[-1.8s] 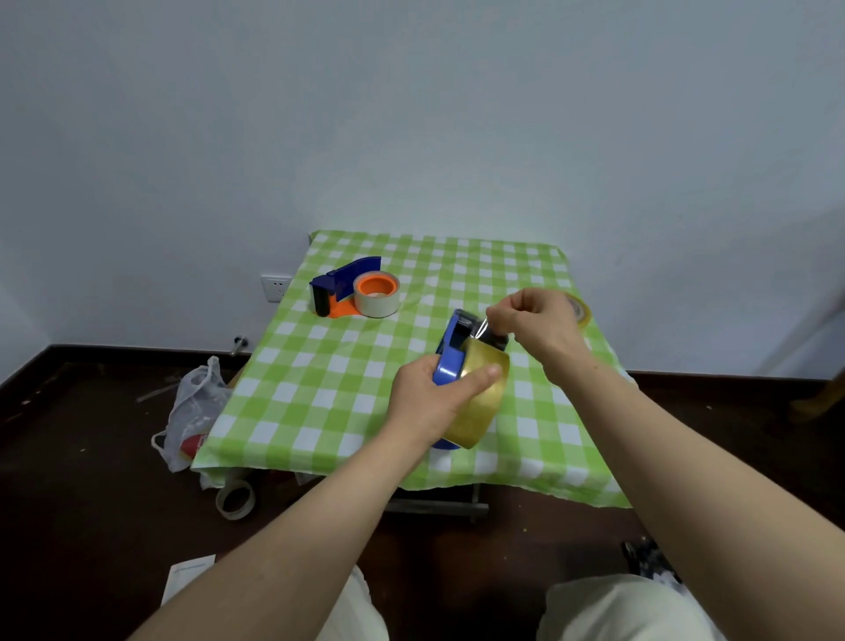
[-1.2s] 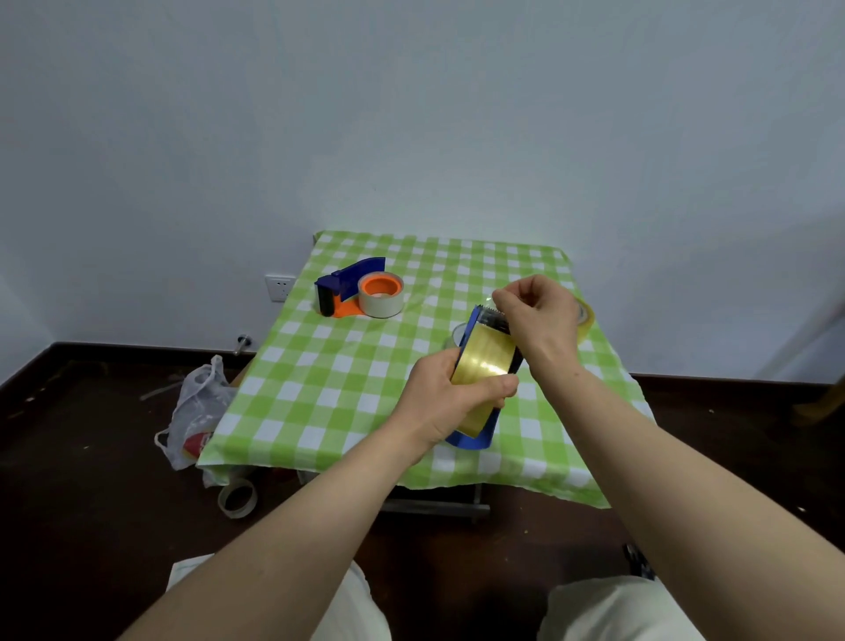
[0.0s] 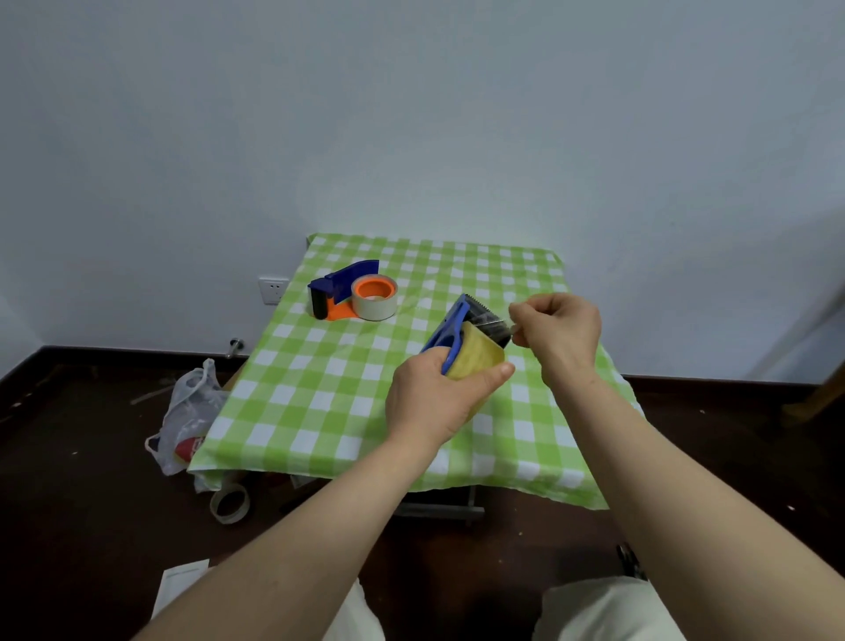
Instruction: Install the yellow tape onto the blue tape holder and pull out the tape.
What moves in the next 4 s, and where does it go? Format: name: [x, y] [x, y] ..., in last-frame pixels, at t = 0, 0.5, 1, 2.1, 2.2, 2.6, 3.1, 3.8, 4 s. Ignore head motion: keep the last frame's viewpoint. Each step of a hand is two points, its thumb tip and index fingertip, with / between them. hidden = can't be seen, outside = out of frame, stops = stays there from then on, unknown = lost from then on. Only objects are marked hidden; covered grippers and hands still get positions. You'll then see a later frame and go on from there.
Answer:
blue tape dispenser: [461, 336] [459, 330] [462, 323] [457, 328] [458, 332] [469, 331] [471, 328] [472, 348] [473, 355]
yellow tape roll: [474, 358] [476, 355] [475, 350] [472, 355] [473, 359] [483, 359] [484, 357] [463, 361] [458, 365]
left hand: [521, 362]/[471, 379] [522, 366]/[468, 384] [519, 357]/[469, 372] [501, 363]/[469, 375] [502, 367]/[468, 380] [520, 372]/[480, 380] [523, 368]/[473, 378] [495, 355]/[473, 380] [490, 350]/[472, 375]
right hand: [514, 312]/[515, 316] [510, 315]/[509, 318] [513, 287]/[516, 294] [494, 338]/[506, 345] [492, 342]/[509, 350] [512, 314]/[512, 334] [509, 292]/[521, 303] [490, 274]/[500, 286] [498, 273]/[506, 288]

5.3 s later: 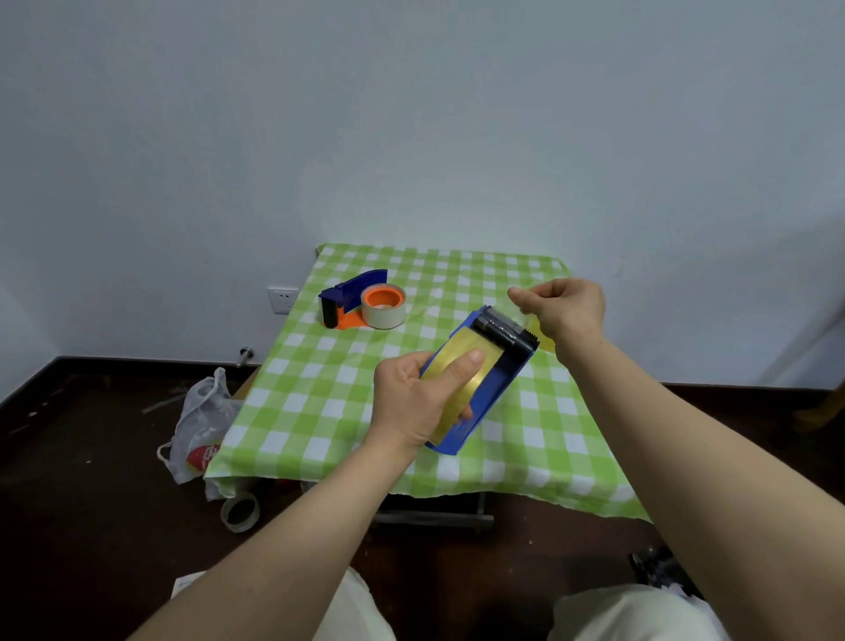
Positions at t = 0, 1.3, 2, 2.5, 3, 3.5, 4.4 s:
blue tape dispenser: [483, 370] [494, 354] [493, 364] [490, 359] [493, 361] [484, 348] [462, 341]
yellow tape roll: [458, 377] [461, 362] [467, 372] [460, 367] [467, 369] [458, 356] [445, 346]
left hand: [480, 352]/[466, 385] [483, 342]/[465, 379] [487, 351]/[472, 389] [478, 344]/[462, 383] [488, 347]/[471, 383] [478, 333]/[461, 370] [464, 301]/[456, 346]
right hand: [507, 285]/[525, 300] [550, 292]/[535, 297] [512, 291]/[507, 306] [517, 291]/[509, 316] [512, 281]/[505, 308] [523, 291]/[511, 316] [534, 295]/[524, 311]

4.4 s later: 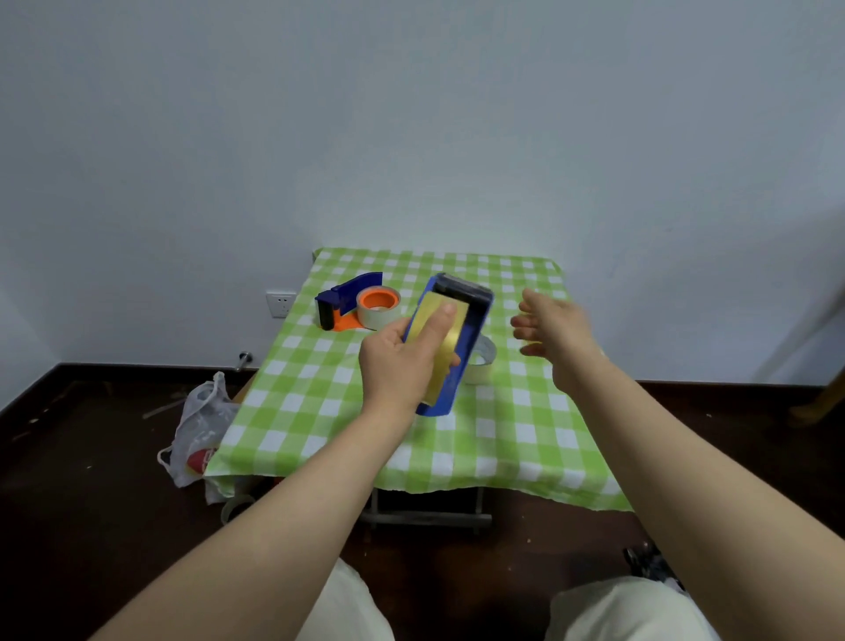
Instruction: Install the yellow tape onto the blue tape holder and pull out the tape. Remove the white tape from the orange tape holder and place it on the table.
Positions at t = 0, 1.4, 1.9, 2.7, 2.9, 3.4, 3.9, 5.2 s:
blue tape dispenser: [452, 338] [479, 256] [476, 278] stops
yellow tape roll: [434, 342] [466, 277] [466, 297] stops
orange and navy tape dispenser: [350, 301] [350, 301] [350, 301] [350, 301] [350, 301] [343, 285] [344, 304] [394, 364]
white tape roll: [378, 308] [378, 308] [378, 308] [378, 308] [378, 313] [373, 296] [371, 342] [412, 406]
left hand: [452, 299]/[445, 343] [408, 298]/[419, 303] [401, 300]/[412, 300] [351, 324]/[358, 319] [344, 327]/[350, 325] [351, 315]/[351, 320] [378, 315]/[369, 307] [411, 379]/[414, 372]
right hand: [521, 293]/[513, 309] [479, 287]/[479, 292] [476, 303]/[472, 306] [376, 315]/[368, 303] [377, 308]/[374, 314] [367, 301]/[373, 307] [361, 353]/[364, 349] [457, 353]/[459, 341]

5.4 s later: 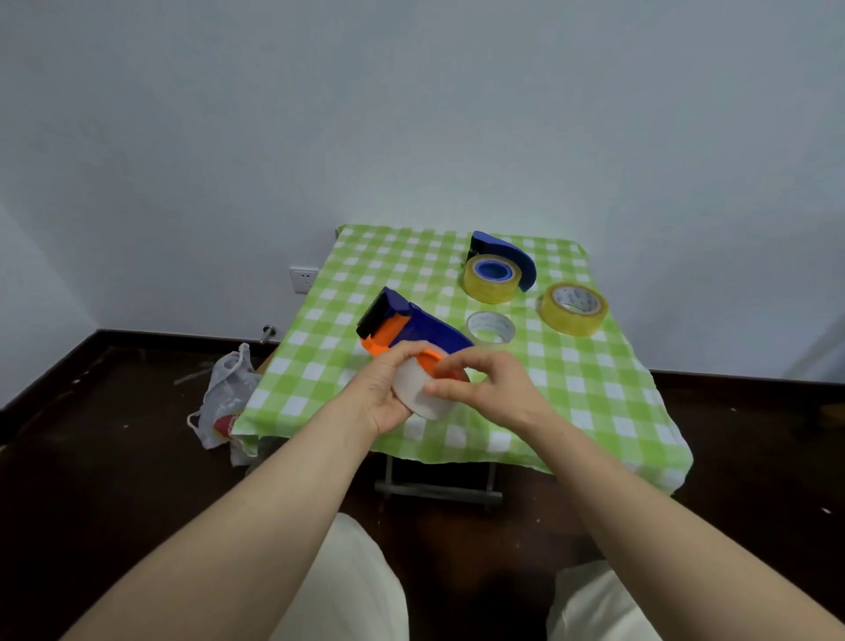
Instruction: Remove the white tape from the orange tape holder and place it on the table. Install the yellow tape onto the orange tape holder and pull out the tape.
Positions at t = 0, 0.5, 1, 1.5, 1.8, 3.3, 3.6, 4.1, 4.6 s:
orange and navy tape dispenser: [411, 337] [407, 342] [366, 323] [329, 317] [359, 319] [496, 318] [463, 349] [400, 370] [388, 379]
white tape roll: [426, 385] [444, 367] [459, 321] [413, 319] stops
yellow tape roll: [573, 308] [573, 308] [573, 308] [573, 308] [573, 308] [578, 311] [577, 306] [488, 333] [465, 358]
left hand: [433, 345]/[443, 351] [413, 339]/[418, 348] [342, 317]/[359, 322] [298, 316]/[296, 313] [331, 319]/[342, 323] [472, 312]/[485, 319] [441, 347]/[453, 353] [375, 376]/[379, 378] [353, 387]/[354, 383]
right hand: [426, 384]/[431, 379] [456, 361]/[453, 361] [457, 329]/[459, 318] [426, 331]/[417, 330] [465, 319]/[457, 304] [584, 320]/[580, 315] [580, 320]/[580, 313] [496, 350]/[494, 332] [479, 378]/[472, 361]

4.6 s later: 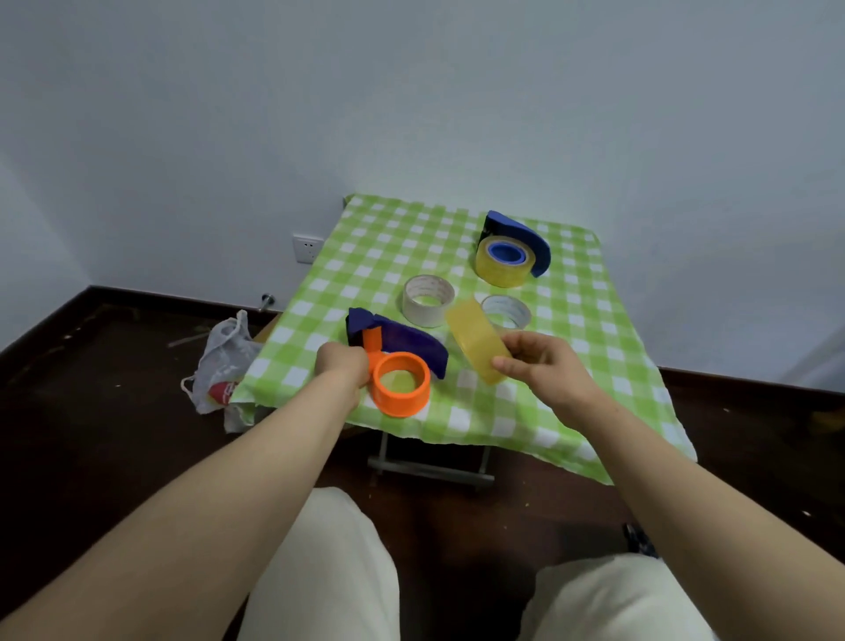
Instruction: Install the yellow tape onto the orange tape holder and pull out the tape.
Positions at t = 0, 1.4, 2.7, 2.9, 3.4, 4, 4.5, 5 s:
orange and navy tape dispenser: [395, 357] [375, 359] [441, 301] [450, 310] [444, 333] [457, 320] [454, 319] [451, 324]
yellow tape roll: [478, 341] [406, 351] [435, 340] [454, 355] [474, 366] [486, 355] [482, 359] [479, 363]
left hand: [358, 363]/[360, 358] [363, 382]/[379, 370] [363, 336]/[374, 340] [423, 346]/[435, 345] [448, 360]/[437, 348] [457, 341]/[446, 330] [449, 339]/[434, 325] [445, 344]/[431, 328]
right hand: [492, 362]/[485, 344] [416, 374]/[403, 347] [454, 344]/[460, 337] [460, 366]/[459, 358] [510, 332]/[488, 339] [501, 332]/[494, 343] [508, 347]/[494, 334] [505, 345]/[502, 344]

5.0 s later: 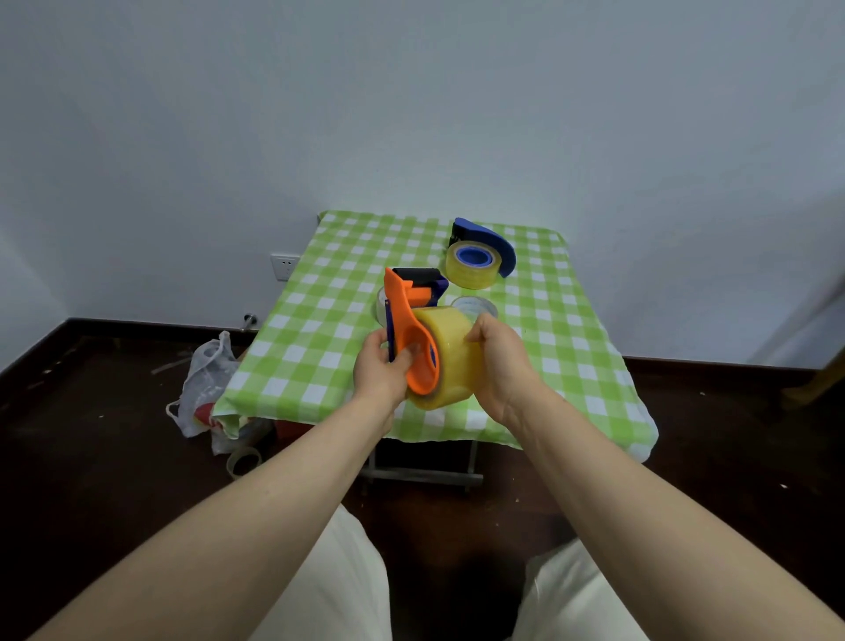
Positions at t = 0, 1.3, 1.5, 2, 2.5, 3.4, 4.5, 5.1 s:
orange and navy tape dispenser: [415, 322] [434, 296] [437, 292] [435, 295] [442, 286] [447, 276] [448, 270] [446, 262]
yellow tape roll: [444, 357] [445, 350] [440, 348] [442, 348] [441, 341] [435, 331] [432, 326] [432, 321]
left hand: [412, 342]/[399, 330] [445, 342]/[455, 345] [434, 334]/[452, 330] [434, 342]/[448, 329] [438, 335]/[457, 325] [431, 316]/[450, 314] [431, 321]/[446, 311] [424, 328]/[445, 303]
right hand: [463, 337]/[460, 337] [459, 331]/[436, 313] [447, 335]/[437, 301] [454, 334]/[432, 309] [449, 371]/[427, 307] [430, 369]/[450, 297] [425, 363]/[451, 287] [430, 342]/[438, 307]

